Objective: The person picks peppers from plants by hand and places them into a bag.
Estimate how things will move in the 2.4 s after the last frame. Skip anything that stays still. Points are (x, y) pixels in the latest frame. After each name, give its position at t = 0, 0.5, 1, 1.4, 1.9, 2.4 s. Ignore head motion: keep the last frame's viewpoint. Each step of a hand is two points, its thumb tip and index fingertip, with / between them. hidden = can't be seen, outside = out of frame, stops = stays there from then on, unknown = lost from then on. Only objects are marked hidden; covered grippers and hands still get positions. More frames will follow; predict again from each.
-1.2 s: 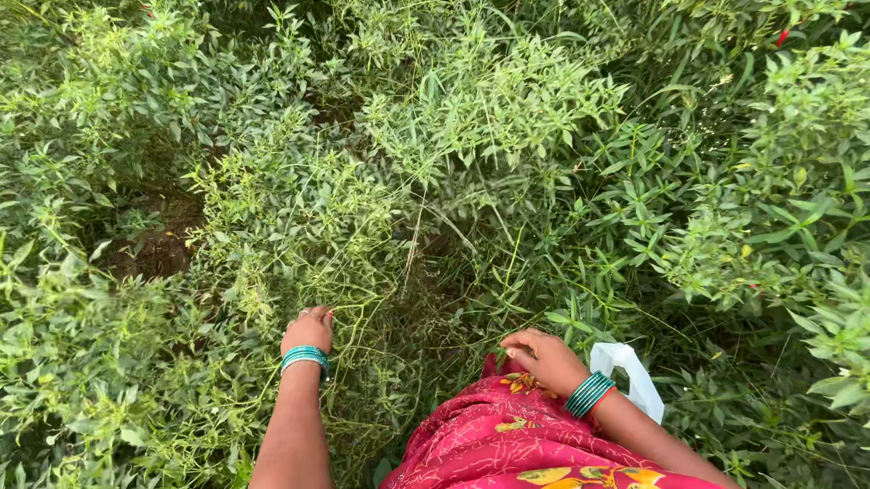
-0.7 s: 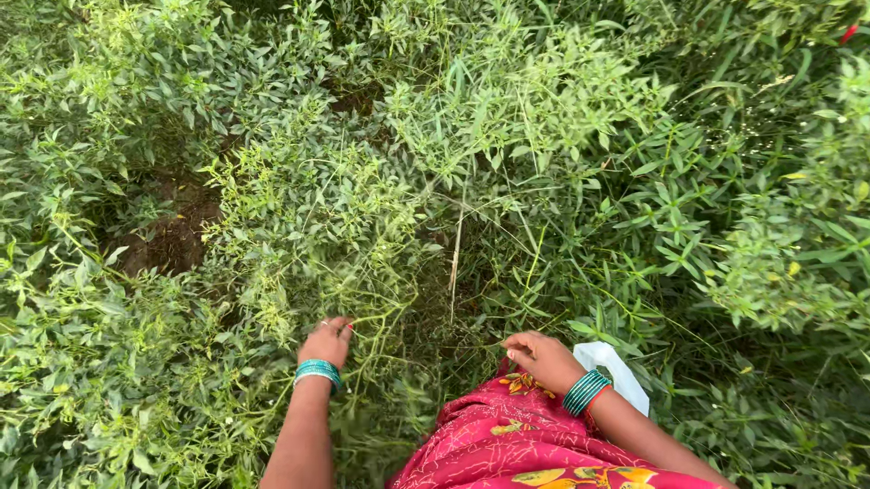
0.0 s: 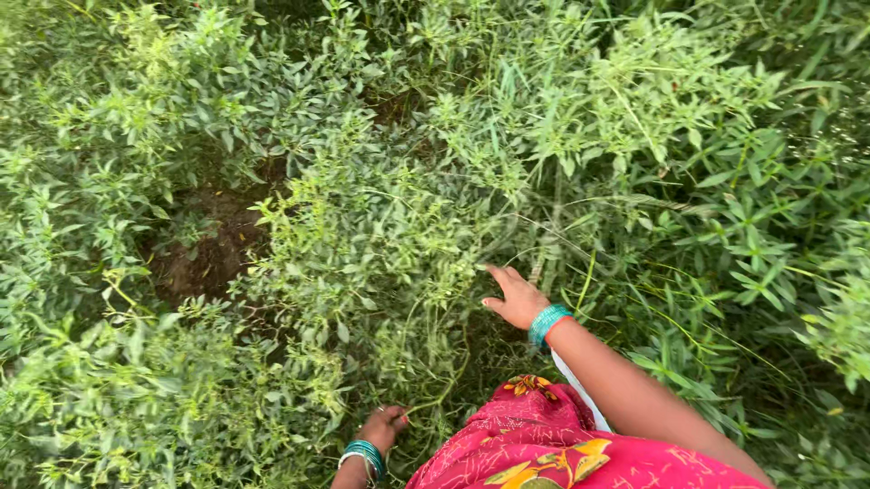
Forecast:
leafy green pepper plant: (374, 265) (366, 262) (375, 250) (373, 253) (376, 264) (376, 286)
left hand: (409, 415)/(407, 408) (428, 399)/(417, 386) (456, 272)/(447, 227) (426, 315)/(426, 309) (453, 386)/(456, 351) (431, 480)/(444, 443)
right hand: (486, 301)/(489, 266) (440, 373)/(437, 365) (457, 398)/(447, 384) (465, 389)/(461, 381) (464, 397)/(461, 389) (500, 296)/(511, 286)

